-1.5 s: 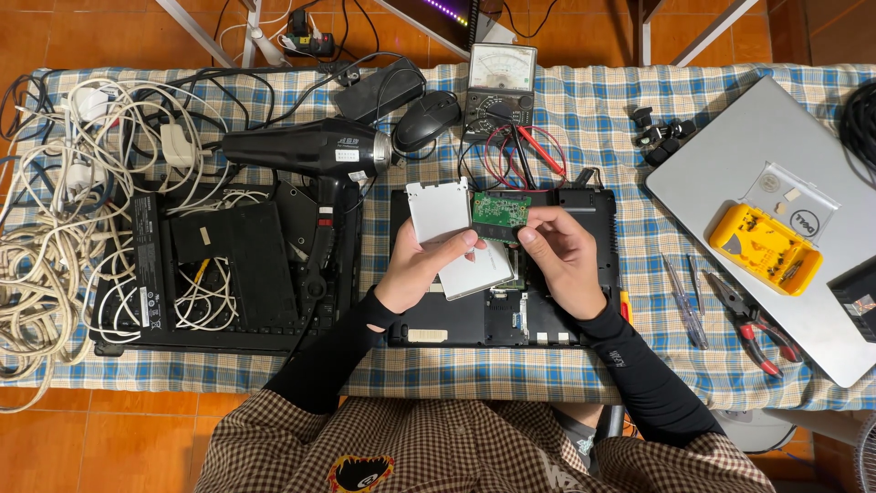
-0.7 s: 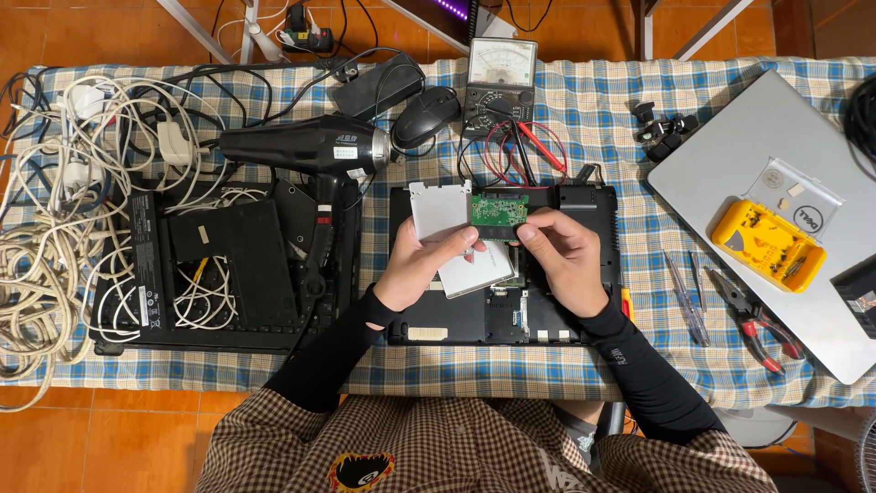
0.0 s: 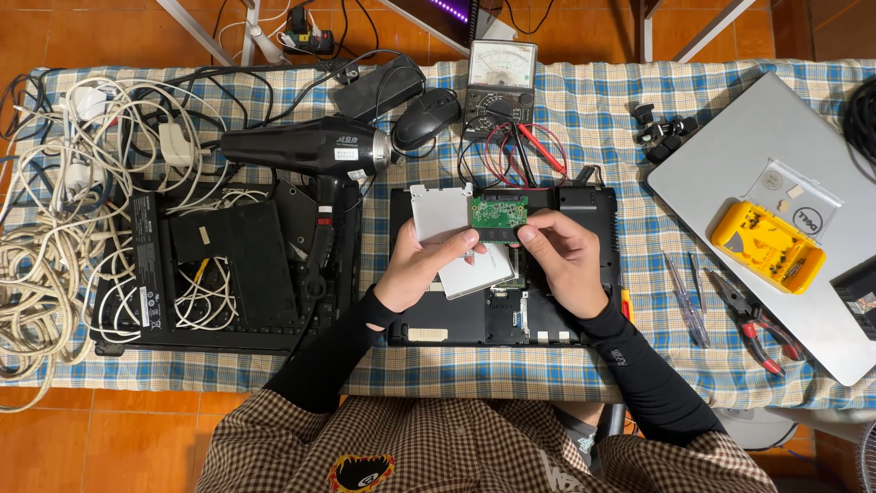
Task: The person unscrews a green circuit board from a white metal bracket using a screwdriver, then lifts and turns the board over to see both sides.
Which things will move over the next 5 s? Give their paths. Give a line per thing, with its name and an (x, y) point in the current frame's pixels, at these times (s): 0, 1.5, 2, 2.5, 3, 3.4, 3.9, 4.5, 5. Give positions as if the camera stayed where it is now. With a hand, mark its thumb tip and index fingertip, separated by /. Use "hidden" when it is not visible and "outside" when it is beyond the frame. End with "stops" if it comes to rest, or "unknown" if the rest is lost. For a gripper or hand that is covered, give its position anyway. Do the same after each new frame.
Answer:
left hand: (471, 237)/(475, 229) (472, 238)/(477, 234) (472, 238)/(475, 236) (472, 239)/(477, 231) (473, 235)/(480, 223) (477, 239)/(489, 241) (476, 239)/(492, 241) (476, 238)/(488, 245) (473, 239)/(484, 242)

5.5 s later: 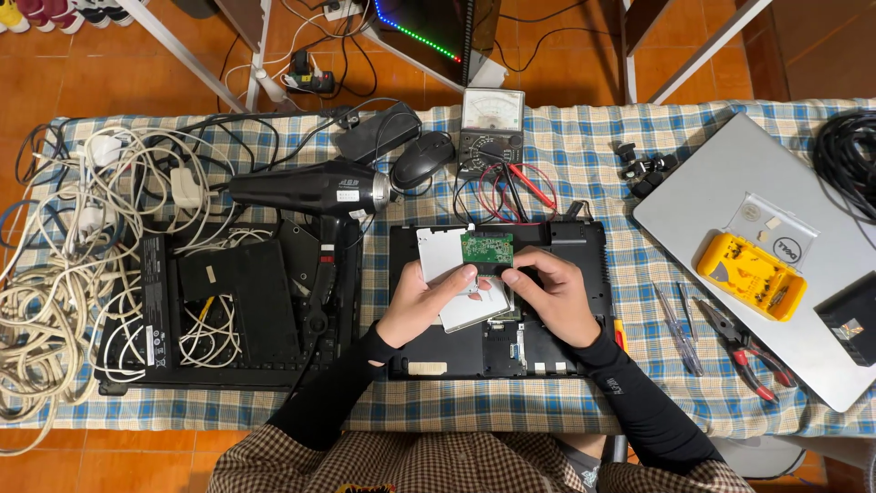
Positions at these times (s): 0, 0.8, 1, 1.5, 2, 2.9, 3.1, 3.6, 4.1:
right hand: (507, 278)/(503, 269) (504, 284)/(499, 278) (506, 281)/(504, 279) (503, 285)/(498, 285) (492, 279)/(485, 277) (508, 280)/(502, 280) stops

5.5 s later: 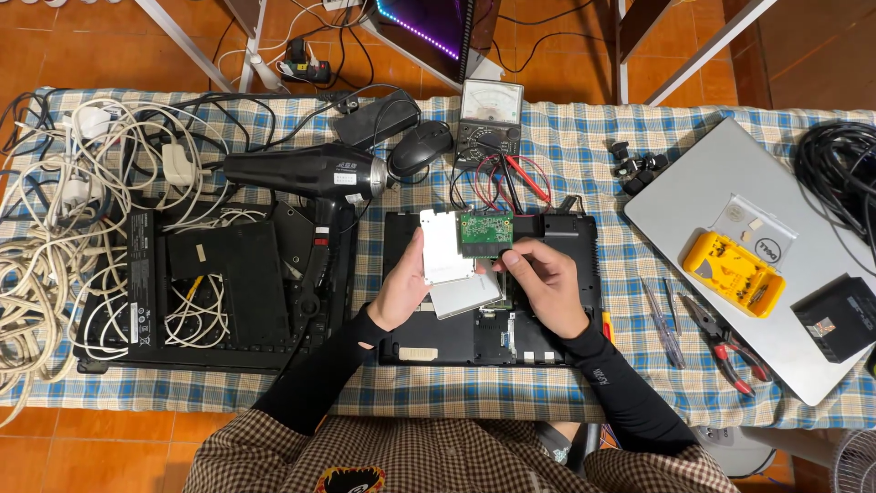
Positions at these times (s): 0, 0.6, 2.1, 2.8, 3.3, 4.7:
green circuit board: (485, 233) (491, 232) (484, 247) (483, 257) stops
white metal bracket: (442, 246) (452, 250) (446, 259) (444, 270) stops
left hand: (414, 236)/(457, 230) (426, 240)/(466, 241) (459, 276)/(470, 259) (459, 285)/(469, 275) (457, 283)/(463, 274) (457, 286)/(458, 276)
right hand: (509, 260)/(500, 258) (512, 258)/(501, 257) (511, 266)/(497, 269) (506, 272)/(501, 266) (502, 275)/(497, 267) (487, 283)/(497, 264)

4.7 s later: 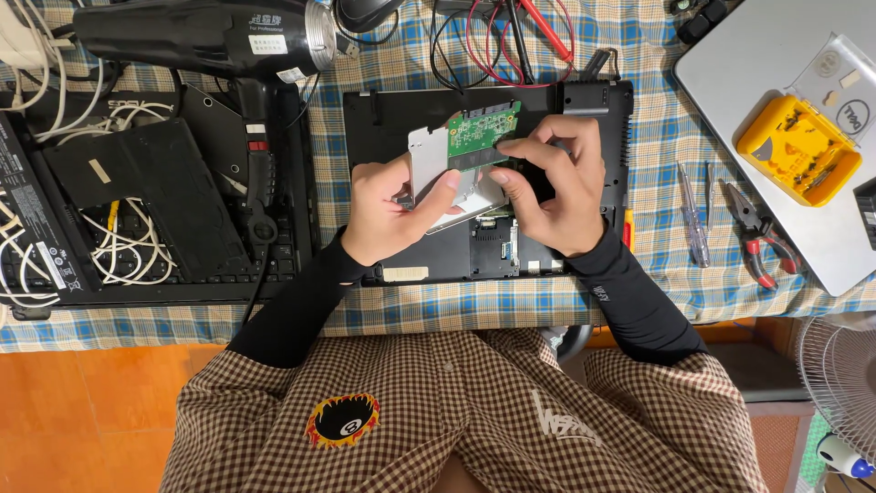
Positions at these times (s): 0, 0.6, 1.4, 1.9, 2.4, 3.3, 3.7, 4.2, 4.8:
white metal bracket: (431, 160) (436, 176) (442, 177) (439, 176) (425, 154) (426, 146) stops
left hand: (454, 181)/(454, 164) (459, 186)/(453, 179) (459, 188)/(456, 178) (460, 190)/(461, 164) (447, 173)/(457, 154) (455, 177)/(466, 143) (449, 168)/(463, 143) (452, 167)/(459, 151) (452, 165)/(457, 151)
right hand: (494, 172)/(510, 147) (502, 163)/(510, 154) (507, 155)/(514, 148) (506, 155)/(515, 148) (516, 152)/(509, 152) (512, 156)/(505, 161) (510, 156)/(500, 157) (507, 160)/(504, 160) (501, 162)/(502, 160)

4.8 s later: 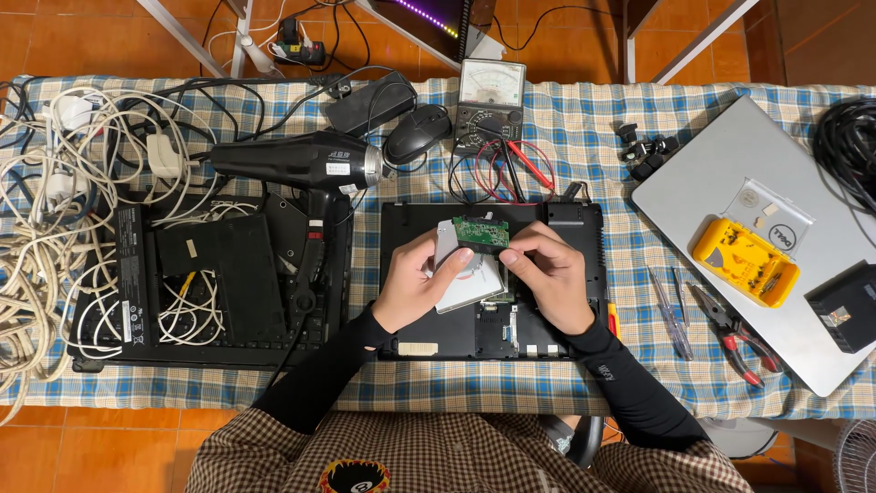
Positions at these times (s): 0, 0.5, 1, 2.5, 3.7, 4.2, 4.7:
green circuit board: (480, 236) (483, 235) (484, 232) (480, 249) (504, 215) (508, 225) (517, 234)
white metal bracket: (448, 244) (445, 235) (462, 259) (464, 253) (505, 248) (506, 258) (513, 266)
left hand: (466, 256)/(470, 247) (464, 255)/(425, 187) (464, 252)/(464, 234) (461, 256)/(467, 248) (376, 362)/(379, 323) (271, 476)/(242, 474) (242, 485)/outside
right hand: (504, 257)/(505, 255) (505, 257)/(506, 254) (507, 253)/(507, 249) (507, 254)/(504, 248) (531, 234)/(518, 236) (534, 245)/(522, 248) (540, 255)/(529, 256)

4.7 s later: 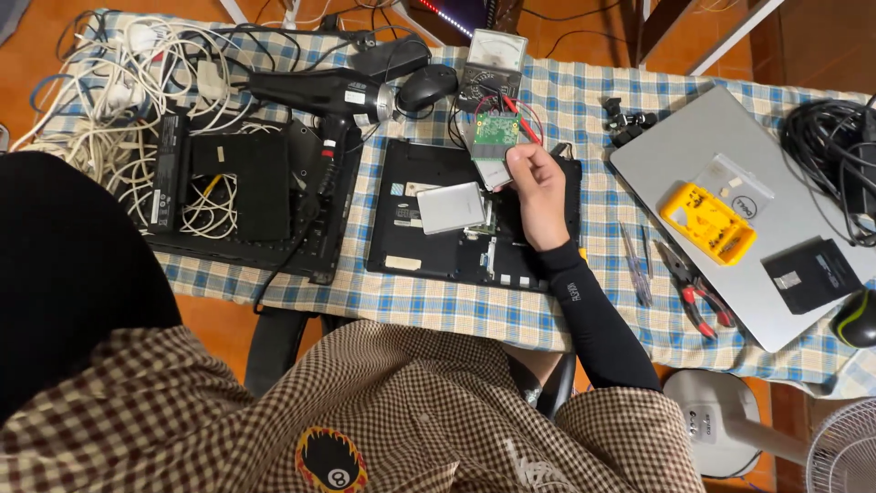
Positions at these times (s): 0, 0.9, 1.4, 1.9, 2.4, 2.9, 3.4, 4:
green circuit board: (495, 134) (491, 136) (496, 130) (483, 142) (480, 160) (476, 162) (472, 162) (471, 169)
white metal bracket: (490, 166) (486, 168) (490, 161) (471, 165) (469, 150) (465, 152) (470, 178) (467, 180)
left hand: (229, 199)/(198, 160) (350, 155)/(331, 139) (445, 133)/(450, 132) (452, 153)/(456, 179) (459, 174)/(473, 171) (460, 176)/(472, 152) (462, 186)/(468, 156) (459, 188)/(461, 153)
right hand: (514, 155)/(505, 158) (510, 155)/(501, 158) (516, 151)/(511, 152) (503, 165)/(501, 162) (498, 177)/(500, 175) (491, 185)/(501, 181) (489, 184)/(502, 184) (477, 194)/(499, 163)

